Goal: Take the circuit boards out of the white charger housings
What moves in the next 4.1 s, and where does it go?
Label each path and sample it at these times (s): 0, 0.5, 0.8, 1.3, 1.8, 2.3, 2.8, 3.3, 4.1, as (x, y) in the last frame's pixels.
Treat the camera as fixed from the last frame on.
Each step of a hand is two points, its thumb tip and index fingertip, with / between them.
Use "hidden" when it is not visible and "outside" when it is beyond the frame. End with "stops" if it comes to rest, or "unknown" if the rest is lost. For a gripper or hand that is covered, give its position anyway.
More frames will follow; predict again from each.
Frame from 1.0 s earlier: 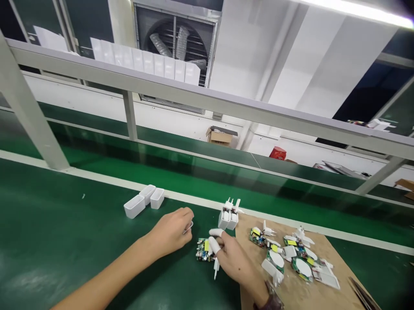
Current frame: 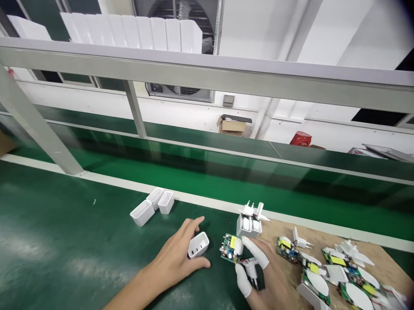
white charger housing: (199, 245) (209, 255) (208, 255) (209, 258) (209, 258) (216, 259) (216, 258) (221, 257) (223, 258)
circuit board with plug cap: (232, 249) (223, 257) (222, 258) (221, 258) (221, 259) (218, 257) (217, 251) (218, 253) (223, 253)
left hand: (203, 262)/(203, 219) (206, 265)/(218, 245) (203, 258)/(220, 240) (203, 260)/(221, 240) (206, 261)/(222, 239) (210, 272)/(216, 232) (214, 267)/(215, 232) (210, 253)/(211, 240) (223, 286)/(224, 243)
right hand: (247, 263)/(244, 240) (245, 279)/(237, 253) (244, 279)/(233, 250) (242, 280)/(231, 251) (238, 274)/(230, 248) (232, 274)/(221, 258) (228, 267)/(217, 258) (228, 266)/(216, 251) (224, 265)/(230, 244)

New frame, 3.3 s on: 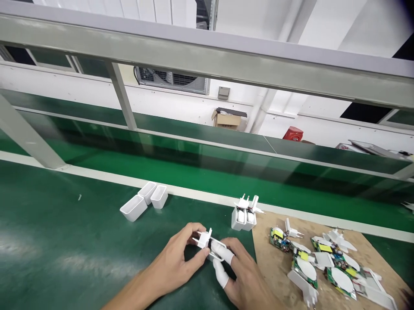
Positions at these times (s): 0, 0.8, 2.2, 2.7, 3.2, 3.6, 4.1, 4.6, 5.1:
white charger housing: (217, 251) (218, 251) (230, 220) stops
white charger housing: (159, 196) (159, 196) (164, 195) (195, 230) (195, 236) (195, 246) (199, 242) (203, 249) (204, 250)
circuit board with plug cap: (279, 238) (279, 238) (287, 228) (228, 276) (217, 266) (223, 263) (224, 258) (219, 254) (220, 254)
left hand: (205, 248)/(207, 234) (219, 280)/(219, 238) (183, 194)/(182, 187) (197, 241)/(194, 246) (194, 255)/(198, 234) (195, 273)/(201, 221) (193, 258)/(201, 223) (196, 256)/(210, 225) (199, 256)/(212, 226)
right hand: (223, 260)/(212, 245) (219, 259)/(225, 238) (282, 233)/(278, 220) (228, 264)/(223, 249) (229, 256)/(223, 242) (234, 282)/(228, 243) (236, 273)/(229, 244) stops

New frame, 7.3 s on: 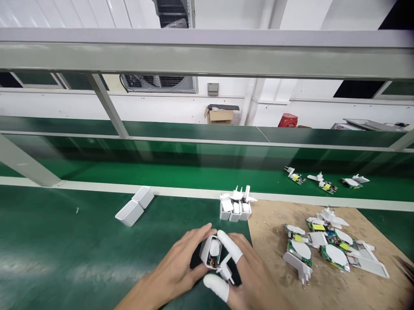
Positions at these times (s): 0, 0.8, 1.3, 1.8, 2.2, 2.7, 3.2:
white charger housing: (210, 251) (205, 250) (206, 248) (209, 251) (211, 247) (202, 240) (213, 210)
circuit board with plug cap: (215, 252) (205, 246) (206, 247) (209, 246) (212, 246) (202, 237) hidden
bunch of white chargers: (236, 208) (236, 208) (236, 208) (236, 208) (236, 208) (236, 208) (226, 205)
left hand: (203, 261)/(209, 224) (205, 265)/(202, 229) (202, 262)/(204, 236) (206, 262)/(201, 231) (207, 262)/(211, 238) (204, 244)/(203, 226) (216, 214)/(201, 185)
right hand: (226, 262)/(220, 233) (216, 256)/(205, 250) (217, 255)/(203, 242) (218, 243)/(206, 242) (215, 255)/(219, 228) (224, 248)/(222, 221) (245, 228)/(247, 204)

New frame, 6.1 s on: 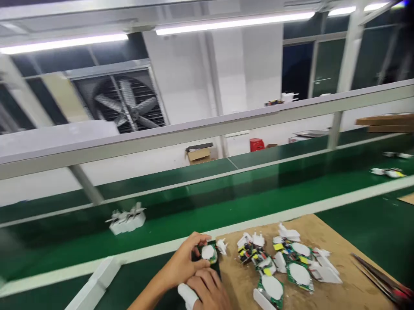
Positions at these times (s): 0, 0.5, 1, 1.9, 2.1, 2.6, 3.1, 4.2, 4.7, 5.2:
white charger housing: (107, 271) (112, 276) (156, 299) (163, 301) (161, 304) (162, 306) (164, 306) outside outside (167, 309)
circuit board with plug cap: (209, 253) hidden hidden (157, 296) (154, 305) (158, 306) (159, 304) (160, 309) (159, 308) (159, 306)
left hand: (207, 258)/(210, 238) (112, 278)/(111, 265) outside/(153, 307) outside/(162, 274) outside/(159, 275) outside/(161, 277) outside/(163, 277) outside/(171, 281) unknown

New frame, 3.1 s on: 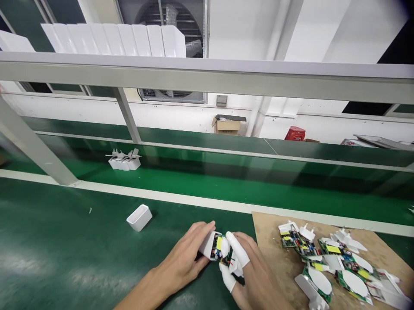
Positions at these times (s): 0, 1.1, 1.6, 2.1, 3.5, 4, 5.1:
white charger housing: (209, 245) (212, 251) (213, 250) (215, 249) (222, 248) (229, 240) (243, 225)
circuit board with plug cap: (221, 247) (219, 250) (217, 248) (214, 246) hidden (225, 232) (244, 221)
circuit board with plug cap: (288, 237) (288, 237) (288, 237) (288, 237) (288, 237) (288, 237) (258, 259)
left hand: (205, 252)/(215, 225) (213, 266)/(218, 229) unknown
right hand: (235, 262)/(229, 236) (225, 271)/(225, 243) unknown

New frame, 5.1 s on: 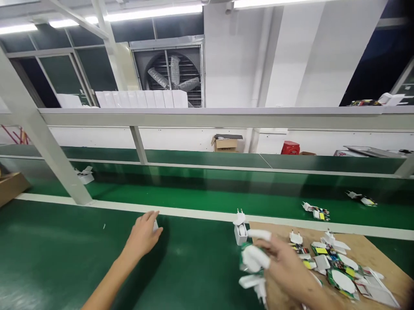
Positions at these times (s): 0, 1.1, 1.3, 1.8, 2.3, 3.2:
white charger housing: (155, 226) (196, 249) (197, 253) (199, 248) (197, 260) (202, 258)
circuit board with plug cap: (252, 258) (215, 249) (217, 251) (214, 255) (217, 243) (210, 250)
left hand: (165, 223)/(167, 212) (197, 264)/(203, 229) (196, 272)/(202, 227) (195, 263)/(199, 226) (199, 279)/(205, 242) (199, 260)/(211, 238)
right hand: (250, 247)/(246, 239) (225, 263)/(225, 249) (228, 269)/(223, 250) (228, 267)/(220, 244) (230, 259)/(227, 234) (226, 269)/(216, 243)

